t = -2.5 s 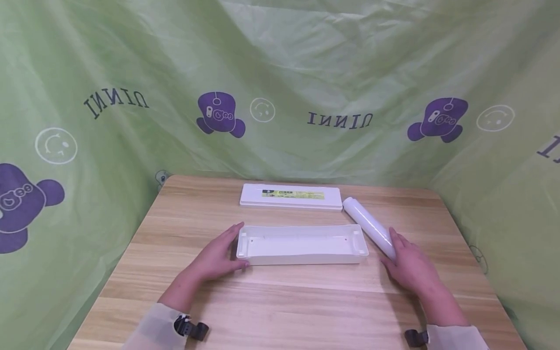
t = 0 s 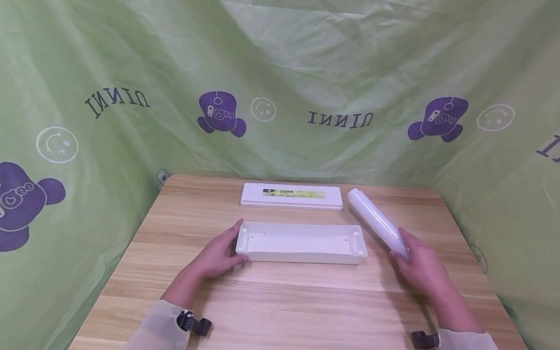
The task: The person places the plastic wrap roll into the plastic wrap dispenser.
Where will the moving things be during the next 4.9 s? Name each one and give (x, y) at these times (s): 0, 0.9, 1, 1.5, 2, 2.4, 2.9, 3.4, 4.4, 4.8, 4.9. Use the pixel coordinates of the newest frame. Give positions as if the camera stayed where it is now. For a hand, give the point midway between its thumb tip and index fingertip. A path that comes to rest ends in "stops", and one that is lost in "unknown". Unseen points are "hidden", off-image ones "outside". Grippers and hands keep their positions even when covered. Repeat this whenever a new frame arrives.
white plastic wrap roll: (386, 229) (379, 227) (378, 227) (375, 228) (373, 228) (369, 229) (365, 231) (364, 231) (356, 232) (352, 232) (351, 232)
right hand: (399, 241) (393, 237) (392, 237) (389, 238) (385, 237) (381, 236) (376, 237) (375, 237) (364, 238) (359, 237) (358, 237)

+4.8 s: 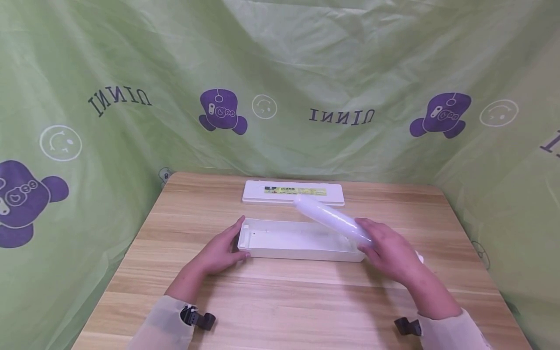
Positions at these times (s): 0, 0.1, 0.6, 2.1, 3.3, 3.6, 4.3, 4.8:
white plastic wrap roll: (353, 229) (352, 230) (346, 229) (331, 230) (321, 232) (319, 233) (314, 235) (311, 235)
right hand: (360, 234) (359, 235) (354, 234) (338, 235) (327, 238) (324, 238) (321, 239) (317, 240)

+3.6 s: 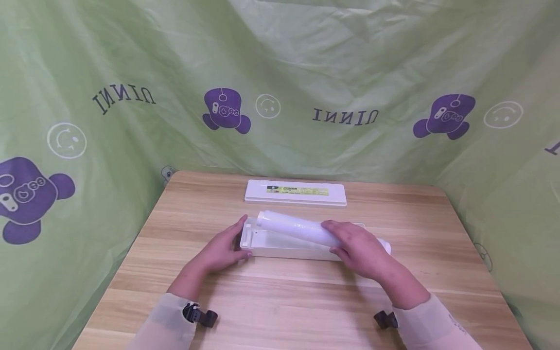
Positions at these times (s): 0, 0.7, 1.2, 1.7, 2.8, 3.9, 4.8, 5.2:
white plastic wrap roll: (322, 233) (317, 235) (314, 235) (312, 234) (308, 235) stops
right hand: (327, 238) (323, 239) (319, 239) (316, 240) (312, 241) (312, 239) stops

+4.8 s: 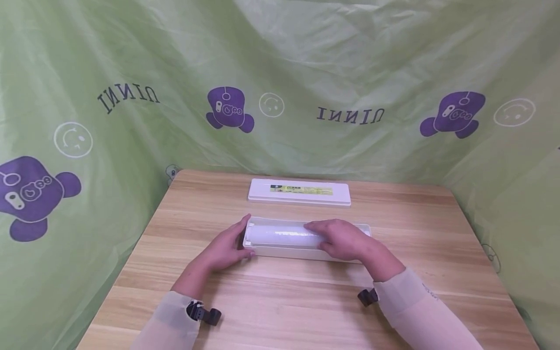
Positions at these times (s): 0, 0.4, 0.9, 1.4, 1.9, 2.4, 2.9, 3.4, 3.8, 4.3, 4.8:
right hand: (312, 237) (313, 237) (313, 238) (314, 237) (319, 236) (322, 235) (326, 234) (329, 235) (332, 235) (337, 237) (339, 237)

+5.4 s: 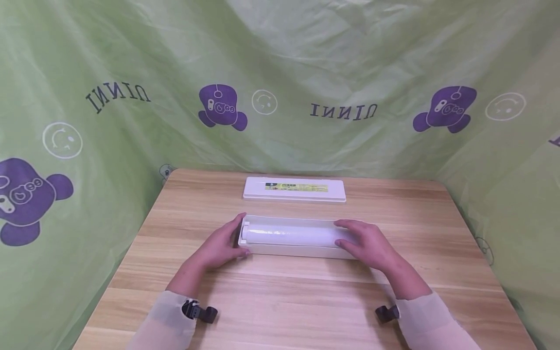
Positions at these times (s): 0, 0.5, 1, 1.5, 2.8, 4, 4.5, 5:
right hand: (337, 235) (338, 235) (339, 236) (342, 235) (355, 234) stops

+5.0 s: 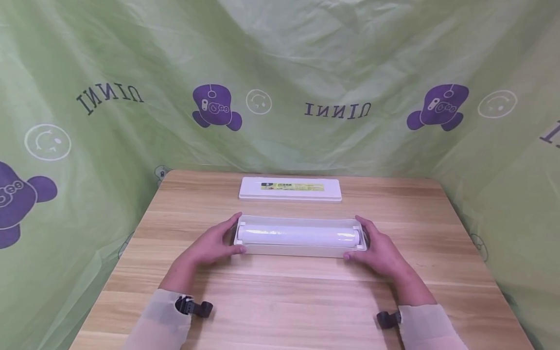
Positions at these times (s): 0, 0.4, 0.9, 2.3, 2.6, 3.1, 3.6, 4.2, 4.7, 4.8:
left hand: (241, 230) (237, 219) (234, 209) (241, 194) (242, 192) (246, 188) stops

